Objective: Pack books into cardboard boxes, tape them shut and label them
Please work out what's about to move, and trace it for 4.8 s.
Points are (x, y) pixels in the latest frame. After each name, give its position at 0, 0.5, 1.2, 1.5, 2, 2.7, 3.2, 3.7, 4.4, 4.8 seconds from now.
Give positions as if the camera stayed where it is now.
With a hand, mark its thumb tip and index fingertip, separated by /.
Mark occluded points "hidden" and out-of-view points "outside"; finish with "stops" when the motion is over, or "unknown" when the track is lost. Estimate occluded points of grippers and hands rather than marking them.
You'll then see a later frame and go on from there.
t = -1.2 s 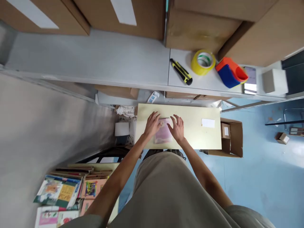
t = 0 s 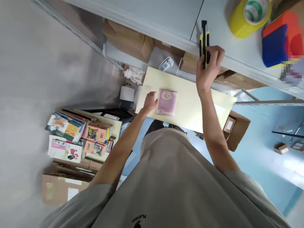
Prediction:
yellow and black utility knife: (205, 44) (168, 104) (159, 97) (159, 97) (159, 96) (157, 108) (156, 116) (159, 120) (215, 38) (210, 18)
left hand: (157, 99)/(158, 92) (157, 105)/(160, 98) (153, 100)/(158, 93) (153, 101)/(158, 93) (156, 100)/(159, 93) (159, 101)/(160, 91) (162, 102)/(161, 92) (158, 104)/(158, 93) (200, 69)/(210, 53) (186, 75)/(191, 61)
right hand: (205, 52)/(204, 47) (170, 105)/(171, 101) (158, 100)/(161, 93) (157, 100)/(161, 93) (156, 98)/(160, 93) (157, 114)/(160, 105) (158, 123)/(158, 113) (160, 125)/(161, 116) (208, 55)/(217, 36) (214, 29)/(212, 19)

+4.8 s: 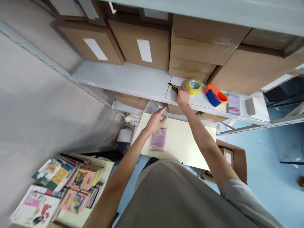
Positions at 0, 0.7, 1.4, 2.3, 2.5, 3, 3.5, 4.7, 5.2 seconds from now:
pink plastic-wrapped book: (159, 140) (160, 138) (177, 142) (186, 131) (179, 129) (178, 129) (175, 132) (168, 133) (153, 130)
left hand: (166, 116)/(168, 108) (156, 144)/(154, 139) (173, 146)/(172, 142) (179, 132)/(175, 136) (178, 131)/(172, 137) (184, 143)/(182, 134) (164, 131)/(162, 134) (161, 136)/(160, 135) (147, 130)/(148, 128)
right hand: (178, 92)/(177, 88) (165, 143)/(165, 140) (177, 141)/(180, 143) (190, 133)/(186, 131) (186, 132)/(188, 126) (184, 130)/(182, 136) (187, 132)/(179, 134) (178, 134)/(176, 133) (160, 129)/(161, 130)

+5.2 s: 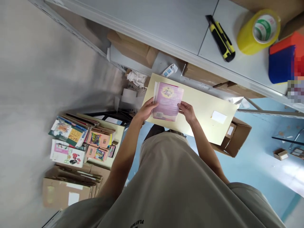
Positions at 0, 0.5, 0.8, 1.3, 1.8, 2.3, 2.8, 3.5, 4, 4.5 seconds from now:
pink plastic-wrapped book: (167, 102) (161, 94) stops
small cardboard box with white labels: (67, 195) (67, 195) (67, 195) (67, 195) (67, 195) (67, 195) (67, 200) (52, 207) (69, 180) (150, 150)
left hand: (161, 103)/(161, 99) (155, 92)/(156, 89) (150, 95)/(152, 92) (134, 131)/(137, 123) (105, 177)/(106, 169) (90, 199)/(90, 198) (83, 202)/(87, 201) (58, 215)/(58, 216) (72, 208)/(82, 197) (125, 175)/(129, 162)
right hand: (178, 103)/(177, 103) (167, 94)/(168, 93) (165, 96)/(166, 94) (148, 114)/(148, 111) (117, 164)/(119, 155) (84, 196)/(87, 191) (79, 203)/(82, 197) (73, 210)/(77, 203) (104, 176)/(112, 160) (178, 150)/(183, 138)

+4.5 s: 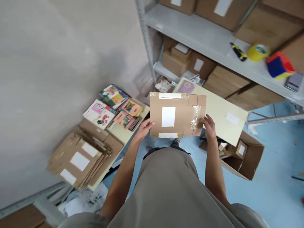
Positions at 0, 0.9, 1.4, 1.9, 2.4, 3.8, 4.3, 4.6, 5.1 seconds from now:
small cardboard box with white labels: (177, 115) (210, 106) (209, 106) (208, 105) (211, 111) (211, 109) (211, 111) (210, 111) (208, 112)
left hand: (157, 122)/(157, 121) (196, 92)/(194, 92) unknown
right hand: (202, 119)/(204, 115) (230, 117)/(231, 116) unknown

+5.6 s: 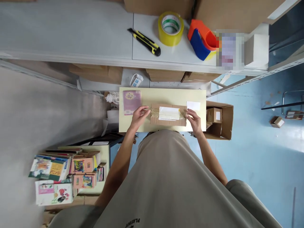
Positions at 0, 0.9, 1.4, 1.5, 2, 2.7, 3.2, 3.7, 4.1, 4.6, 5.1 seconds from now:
orange and blue tape dispenser: (202, 40) (201, 44) (167, 98) (165, 100) (155, 109) (151, 115) (155, 120) (156, 115) (156, 114) (157, 116) (167, 117)
left hand: (151, 110)/(148, 108) (186, 78)/(185, 72) (165, 110)/(163, 109) (162, 112)/(162, 111) (133, 102)/(143, 101) (135, 107)/(141, 110) (142, 113)/(143, 117) (151, 111)/(149, 114) (155, 110)/(155, 114) (160, 120)/(157, 107) (160, 120)/(162, 112)
right hand: (186, 115)/(185, 112) (196, 53)/(201, 49) (166, 107)/(171, 105) (163, 108)/(169, 107) (154, 117)/(163, 111) (150, 122)/(157, 115) (149, 122)/(162, 119) (149, 117)/(163, 114) (149, 114)/(160, 112) (150, 116)/(161, 114) (159, 118)/(171, 115)

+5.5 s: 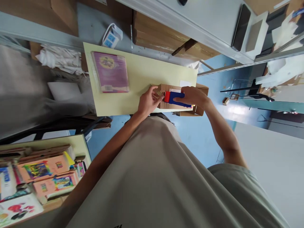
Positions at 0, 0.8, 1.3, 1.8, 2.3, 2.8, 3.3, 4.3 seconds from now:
small cardboard box with white labels: (166, 97) (173, 96) stops
orange and blue tape dispenser: (176, 99) (186, 100) (208, 101) (205, 102) (198, 100) (207, 91) outside (237, 2)
left hand: (164, 98)/(160, 90) (156, 93)/(156, 93) (155, 94)/(154, 94) (155, 94)/(154, 95) (157, 95)/(157, 95) (163, 87)/(158, 81) (221, 30)/(238, 2) (194, 62)/(199, 47)
right hand: (172, 100)/(179, 97) (184, 101)/(185, 99) (206, 102)/(208, 102) (205, 103)/(205, 102) (195, 103)/(197, 101) (207, 92)/(207, 92) (237, 15)/(232, 4) (235, 50)/(232, 39)

